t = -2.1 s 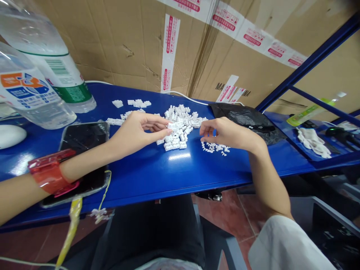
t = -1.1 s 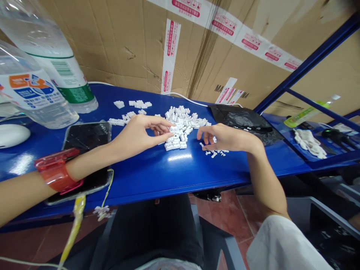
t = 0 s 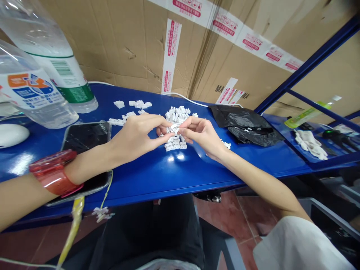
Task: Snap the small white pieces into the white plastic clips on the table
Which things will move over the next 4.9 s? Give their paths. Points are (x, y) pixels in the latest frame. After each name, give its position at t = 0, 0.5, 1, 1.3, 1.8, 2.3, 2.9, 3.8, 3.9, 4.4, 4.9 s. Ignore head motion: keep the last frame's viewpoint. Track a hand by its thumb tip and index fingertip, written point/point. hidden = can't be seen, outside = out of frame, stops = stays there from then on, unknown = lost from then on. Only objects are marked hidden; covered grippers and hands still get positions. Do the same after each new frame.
white plastic clip: hidden hidden hidden (133, 114) (146, 107) (172, 129) (171, 126) (172, 128) (173, 127) (172, 129) (174, 132)
left hand: (173, 132)/(171, 132) (173, 137)/(178, 136) (139, 116)/(135, 113) (145, 116)/(140, 112) (148, 109)/(148, 107) (172, 131)/(172, 124) (173, 131)/(174, 124) (172, 130)/(180, 126) (172, 130)/(180, 126) (174, 131)/(179, 128) (177, 138)/(178, 131)
right hand: (175, 133)/(181, 132) (171, 138)/(176, 134) (181, 128)/(182, 128) (193, 122)/(195, 125) (205, 153)/(208, 153) (174, 132)/(177, 133) (176, 129)/(178, 131) (175, 126)/(178, 130) (174, 126)/(177, 130) (174, 124)/(175, 132) (174, 127)/(178, 136)

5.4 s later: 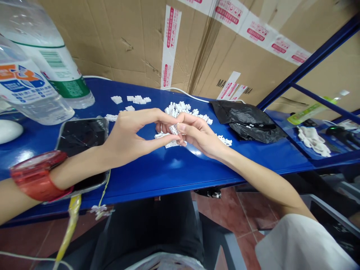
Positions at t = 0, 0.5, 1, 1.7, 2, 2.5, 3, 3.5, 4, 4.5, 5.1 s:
white plastic clip: (174, 130) (168, 115) (170, 120) (169, 125) (170, 126) (173, 129) (172, 124) hidden hidden hidden hidden
white plastic clip: hidden hidden hidden hidden hidden hidden hidden hidden (130, 109) (150, 108) (168, 121)
left hand: (177, 132)/(182, 129) (170, 122)/(174, 112) (173, 127)/(176, 118) (173, 132)/(177, 124) (173, 132)/(178, 126) (175, 131)/(181, 128) (176, 126)/(181, 121) (148, 106)/(149, 100) (141, 113)/(126, 109) (154, 114)/(154, 109) (168, 126)/(166, 120)
right hand: (174, 124)/(177, 133) (214, 135)/(219, 134) (213, 136)/(210, 138) (173, 125)/(176, 123) (171, 126)/(176, 124) (168, 129)/(169, 127) (176, 122)/(176, 121) (203, 138)/(202, 137) (200, 138)/(199, 137) (191, 127)/(194, 125) (177, 126)/(178, 124)

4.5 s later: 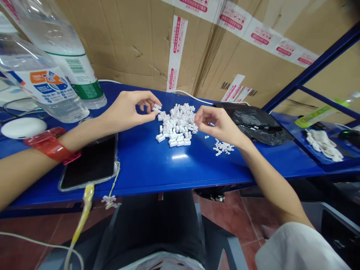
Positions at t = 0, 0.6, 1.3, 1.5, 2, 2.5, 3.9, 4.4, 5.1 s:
white plastic clip: (157, 108) (174, 120) (175, 124) (175, 125) (175, 129) (170, 115) (179, 127) (185, 126) hidden
left hand: (160, 114)/(160, 109) (174, 125)/(171, 119) (177, 126)/(175, 125) (176, 126)/(175, 126) (176, 131)/(176, 134) (170, 120)/(168, 116) (177, 129)/(181, 129) (145, 111)/(143, 108) (150, 113)/(148, 109)
right hand: (195, 127)/(197, 125) (182, 125)/(183, 123) (177, 125)/(182, 125) (176, 127)/(182, 126) (174, 133)/(180, 130) (208, 138)/(212, 135) (176, 135)/(180, 130) (180, 133)/(187, 133) (218, 140)/(218, 139)

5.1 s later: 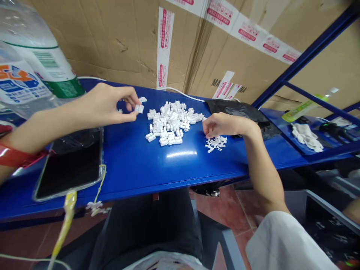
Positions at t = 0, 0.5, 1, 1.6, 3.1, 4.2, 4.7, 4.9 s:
white plastic clip: (139, 109) (155, 122) (156, 123) (162, 124) (164, 124) (162, 119) stops
left hand: (137, 112)/(136, 108) (153, 126)/(154, 122) (159, 127)/(153, 123) (165, 131)/(157, 126) (164, 128)/(163, 126) (162, 126)/(161, 120) (164, 126)/(159, 120) (166, 127)/(160, 122)
right hand: (209, 137)/(210, 136) (198, 135)/(199, 135) (195, 135)/(195, 136) (164, 122)/(171, 125) (164, 121)/(170, 128) (208, 130)/(206, 130) (176, 116)/(180, 117) (169, 122)/(169, 123)

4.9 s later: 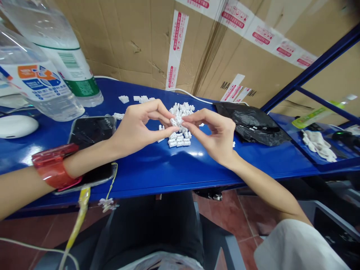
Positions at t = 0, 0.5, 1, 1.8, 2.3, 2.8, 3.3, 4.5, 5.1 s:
white plastic clip: hidden hidden hidden hidden (129, 112) (135, 109) (160, 114) (175, 124) (174, 124)
left hand: (177, 128)/(173, 123) (177, 129)/(172, 125) (176, 129)/(175, 125) (176, 131)/(179, 132) (133, 110)/(128, 106) (144, 111)/(134, 109) (163, 121)/(163, 112) (179, 130)/(180, 123) (179, 133)/(173, 123)
right hand: (182, 124)/(181, 124) (178, 127)/(178, 131) (177, 126)/(179, 127) (175, 132)/(177, 132) (181, 123)/(184, 126) (218, 135)/(219, 132) (199, 129)/(202, 128) (174, 123)/(181, 129) (212, 130)/(214, 129)

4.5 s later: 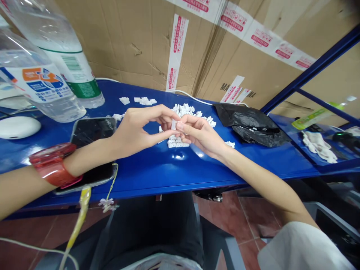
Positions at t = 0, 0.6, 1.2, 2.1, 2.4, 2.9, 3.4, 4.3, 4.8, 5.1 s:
white plastic clip: (174, 125) (174, 125) (175, 122) (177, 128) (177, 132) (178, 138) (192, 116) hidden hidden hidden
white plastic clip: hidden hidden hidden (125, 101) (125, 101) (125, 101) (127, 102) (154, 114) (166, 116) (171, 125)
small white insert piece: hidden hidden hidden hidden hidden hidden hidden hidden (209, 142) (193, 126)
left hand: (178, 132)/(180, 124) (179, 135)/(172, 125) (176, 130)/(178, 118) (175, 133)/(179, 126) (175, 138)/(179, 131) (175, 140)/(178, 138) (131, 99)/(123, 99) (155, 116)/(155, 114) (166, 122)/(168, 114) (172, 131)/(172, 124)
right hand: (174, 124)/(180, 130) (212, 131)/(213, 130) (206, 144)/(206, 142) (181, 132)/(181, 133) (178, 136)/(176, 131) (177, 142)/(175, 138) (189, 120)/(192, 118) (217, 154)/(216, 151) (213, 144)/(210, 144) (193, 130)/(196, 129)

